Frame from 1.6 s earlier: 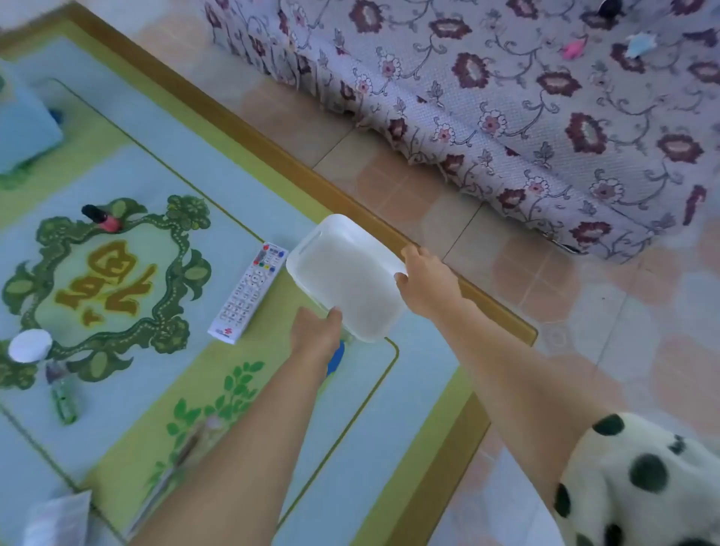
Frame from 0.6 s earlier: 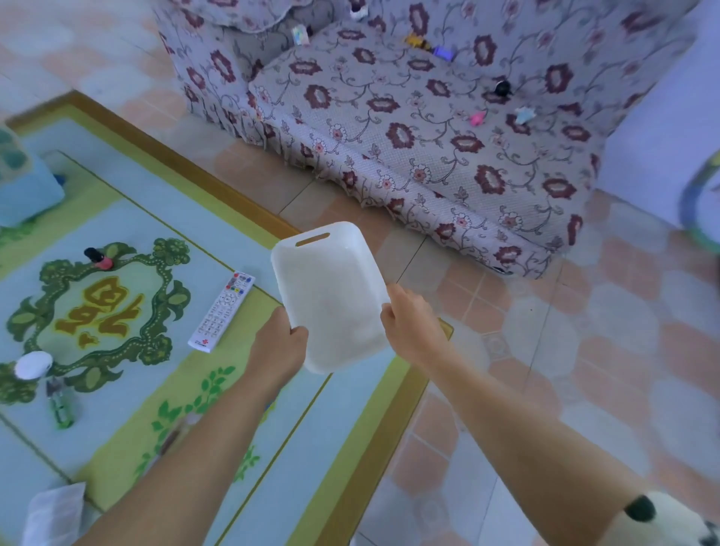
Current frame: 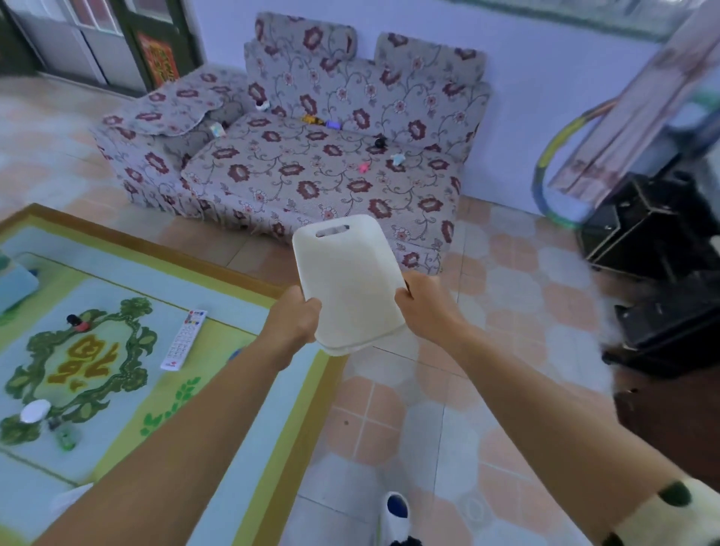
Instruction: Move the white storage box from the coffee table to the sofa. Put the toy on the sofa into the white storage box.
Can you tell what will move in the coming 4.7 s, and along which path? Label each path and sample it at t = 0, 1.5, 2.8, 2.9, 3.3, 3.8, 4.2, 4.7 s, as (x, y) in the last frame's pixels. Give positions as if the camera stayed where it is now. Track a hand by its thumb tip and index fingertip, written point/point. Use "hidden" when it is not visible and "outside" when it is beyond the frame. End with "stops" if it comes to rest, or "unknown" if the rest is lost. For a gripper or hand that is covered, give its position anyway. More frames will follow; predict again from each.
white storage box: (350, 284) (435, 60) (357, 113) (359, 123) (373, 145) (376, 147) (377, 137) (367, 133)
white and blue bunny toy: (397, 160) (397, 160) (397, 160) (397, 160) (399, 160) (399, 162) (389, 128) (372, 137)
left hand: (312, 302)/(317, 299) (413, 64)/(412, 67) (343, 110)/(342, 111) (346, 121)/(346, 121) (361, 142)/(362, 141) (365, 144)/(365, 144) (365, 135)/(364, 134) (355, 132)/(355, 130)
right hand: (406, 290)/(415, 298) (465, 64)/(472, 62) (376, 105)/(377, 110) (379, 120)/(379, 123) (399, 150)/(402, 147) (394, 153)/(396, 151) (385, 120)/(389, 114) (370, 129)/(374, 123)

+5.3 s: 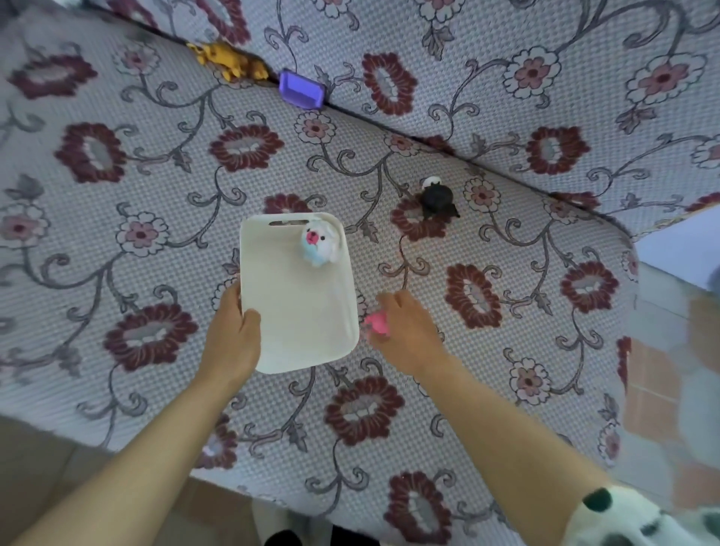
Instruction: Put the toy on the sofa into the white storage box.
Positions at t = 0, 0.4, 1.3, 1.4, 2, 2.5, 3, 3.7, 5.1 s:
white storage box: (298, 292) (303, 316) (358, 271) (363, 272) (378, 254) (371, 231) (372, 222) (349, 212) (171, 113)
white and blue bunny toy: (318, 242) (323, 268) (382, 214) (387, 216) (394, 195) (387, 179) (383, 175) hidden (172, 46)
pink toy figure: (377, 323) (383, 320) (390, 253) (389, 254) (399, 229) (398, 211) (394, 203) (373, 188) (173, 75)
black pointy-eared figurine: (436, 198) (436, 198) (436, 198) (436, 198) (436, 198) (430, 197) (422, 209) (340, 163) (182, 102)
left hand: (253, 307)/(255, 275) (257, 328)/(259, 295) (311, 281)/(312, 250) (318, 282)/(317, 251) (334, 266)/(325, 236) (331, 246)/(329, 220) (333, 236)/(331, 215) (301, 224)/(307, 195) (121, 127)/(126, 101)
right hand: (372, 330)/(378, 304) (381, 327)/(380, 313) (384, 260)/(395, 246) (390, 252)/(397, 242) (398, 226)/(406, 214) (450, 198)/(445, 182) (441, 221)/(427, 187) (332, 143)/(342, 129) (274, 75)/(278, 85)

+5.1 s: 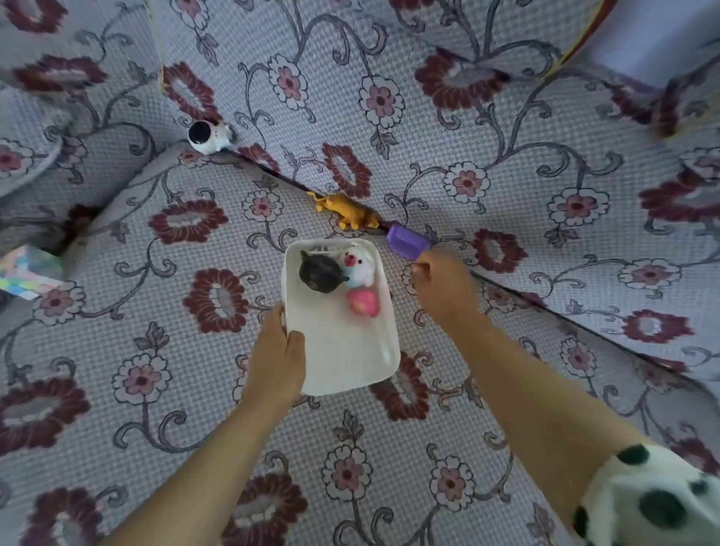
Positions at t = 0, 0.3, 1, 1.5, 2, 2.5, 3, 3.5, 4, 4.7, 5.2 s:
white storage box: (340, 316) (352, 294) (355, 281) (348, 284) (289, 314) (142, 362) outside outside outside outside outside
white and blue bunny toy: (357, 265) (366, 250) (368, 240) (358, 236) (290, 250) (130, 288) outside outside outside outside outside
pink toy figure: (363, 302) (372, 281) (374, 270) (367, 269) (288, 294) (169, 332) outside outside outside outside outside
black pointy-eared figurine: (322, 272) (335, 256) (339, 246) (325, 244) (251, 270) (84, 306) outside outside outside outside outside
purple plastic toy: (408, 242) (406, 241) (400, 238) (397, 215) (257, 319) (108, 356) outside outside outside outside outside
pastel puzzle cube: (30, 271) (30, 271) (30, 271) (30, 271) (30, 271) (30, 271) (30, 271) (30, 271) outside outside outside
left hand: (294, 330)/(301, 304) (313, 308)/(320, 292) (318, 291)/(321, 272) (306, 302)/(310, 283) (244, 353)/(244, 316) (85, 391)/(99, 381) outside outside outside outside outside
right hand: (422, 267)/(420, 272) (419, 260)/(419, 257) (410, 251)/(413, 242) (420, 207)/(418, 218) (263, 303)/(272, 331) (78, 363)/(65, 399) outside outside (44, 281)/(18, 237) outside outside

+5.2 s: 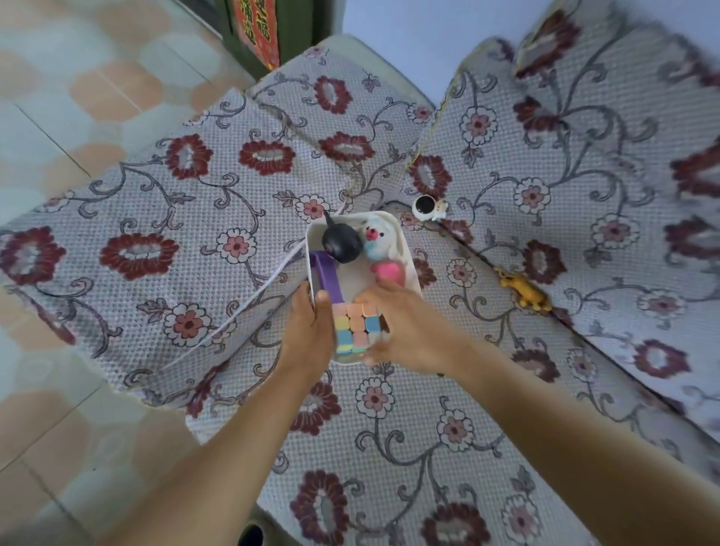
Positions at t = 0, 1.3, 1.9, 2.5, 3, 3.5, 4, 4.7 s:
white storage box: (362, 286) (471, 282) (486, 284) (496, 276) (482, 275) (445, 268) (403, 260) (385, 247)
white and blue bunny toy: (378, 239) (489, 250) (504, 255) (514, 238) (500, 232) (460, 228) (414, 221) (393, 213)
pink toy figure: (388, 274) (492, 277) (505, 280) (517, 267) (485, 260) (454, 254) (423, 248) (402, 237)
black pointy-eared figurine: (342, 241) (462, 247) (479, 250) (485, 235) (470, 233) (429, 227) (386, 222) (370, 215)
purple plastic toy: (326, 276) (448, 268) (465, 270) (471, 262) (455, 262) (419, 258) (379, 252) (363, 240)
pastel puzzle cube: (357, 326) (455, 306) (469, 306) (482, 305) (473, 306) (436, 302) (395, 294) (378, 276)
orange toy lion: (525, 293) (514, 283) (506, 298) (542, 253) (475, 279) (433, 277) (401, 279) (389, 267)
left hand: (324, 287)/(327, 290) (442, 277)/(441, 276) (459, 278)/(455, 278) (465, 275)/(469, 271) (447, 280)/(457, 271) (408, 278)/(419, 270) (371, 270)/(374, 262) (354, 259)/(359, 247)
right hand: (359, 361)/(357, 310) (532, 288)/(526, 280) (520, 300)/(526, 287) (564, 248)/(579, 240) (491, 275)/(507, 252) (453, 279)/(450, 260) (464, 242)/(460, 243) (428, 225)/(425, 191)

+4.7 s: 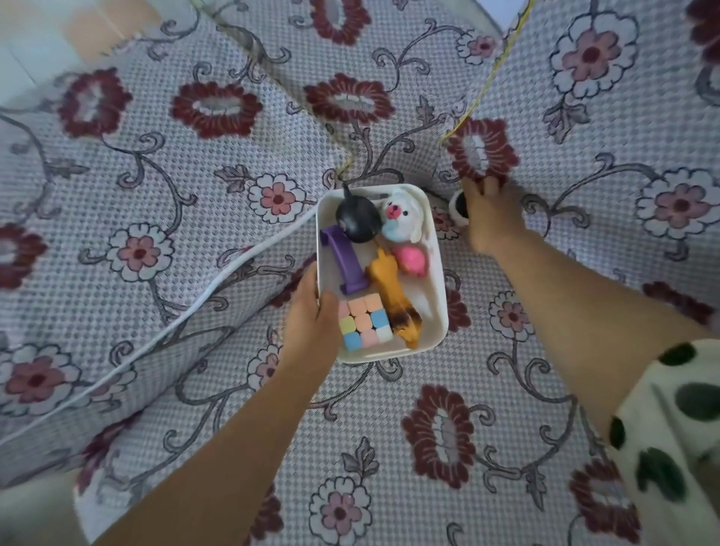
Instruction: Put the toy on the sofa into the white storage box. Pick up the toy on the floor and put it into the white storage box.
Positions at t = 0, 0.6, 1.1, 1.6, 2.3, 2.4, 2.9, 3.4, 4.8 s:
white storage box: (380, 274) (401, 283) (381, 307) (224, 376) outside outside outside hidden outside
white and blue bunny toy: (401, 216) (426, 217) (412, 216) (241, 267) outside outside outside hidden outside
pink toy figure: (412, 260) (437, 266) (426, 277) (268, 330) outside outside outside hidden outside
black pointy-eared figurine: (359, 217) (378, 219) (344, 219) (163, 271) outside outside outside hidden outside
purple plastic toy: (344, 259) (361, 266) (325, 286) (147, 352) outside outside outside hidden outside
pastel puzzle cube: (363, 322) (383, 336) (363, 380) (204, 467) outside outside outside outside outside
orange toy lion: (394, 296) (417, 306) (403, 333) (245, 407) outside outside outside outside outside
white astronaut figurine: (462, 207) (514, 211) (479, 317) (282, 394) outside outside outside hidden outside
left hand: (324, 290)/(337, 270) (341, 298)/(356, 270) (302, 334)/(315, 312) (120, 414)/(149, 374) outside outside outside unknown
right hand: (469, 231)/(470, 177) (483, 224)/(522, 189) (420, 336)/(509, 300) (218, 426)/(328, 356) outside outside outside unknown

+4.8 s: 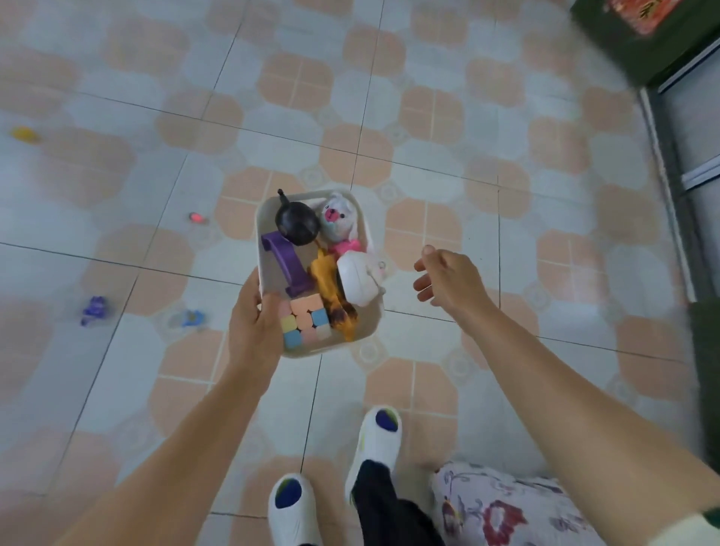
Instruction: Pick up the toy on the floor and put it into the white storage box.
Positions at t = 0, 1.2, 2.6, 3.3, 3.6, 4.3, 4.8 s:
white storage box: (318, 272) (320, 259) (242, 251) (229, 246) (216, 254) (158, 294) (125, 337)
white and blue bunny toy: (338, 218) (327, 236) (242, 225) (220, 221) (198, 234) (139, 270) (108, 313)
pink toy figure: (348, 248) (330, 248) (250, 236) (233, 231) (212, 242) (157, 274) (126, 317)
black pointy-eared figurine: (297, 222) (310, 237) (225, 233) (206, 230) (186, 237) (125, 286) (93, 332)
purple plastic toy: (288, 263) (306, 253) (227, 251) (210, 249) (196, 257) (138, 308) (106, 350)
pastel puzzle cube: (304, 321) (312, 277) (243, 272) (232, 267) (221, 274) (173, 315) (142, 357)
orange toy lion: (333, 292) (324, 266) (252, 257) (238, 252) (228, 259) (173, 295) (141, 337)
white astronaut figurine: (359, 277) (336, 262) (260, 247) (245, 240) (234, 246) (174, 279) (143, 322)
small pink keychain charm: hidden (375, 269) (235, 255) (219, 252) (205, 260) (154, 304) (126, 348)
black pointy-eared figurine: (289, 227) (289, 227) (285, 223) (225, 212) (199, 246) (141, 298) (109, 343)
left hand: (272, 286)/(283, 275) (301, 262)/(305, 257) (225, 263)/(227, 255) (211, 259)/(210, 251) (199, 266)/(198, 259) (143, 316)/(142, 307) (111, 359)/(115, 352)
right hand: (428, 245)/(417, 269) (377, 269)/(376, 269) (287, 228)/(277, 210) (225, 213)/(214, 207) (200, 246)/(189, 242) (137, 263)/(138, 263) (189, 327)/(173, 315)

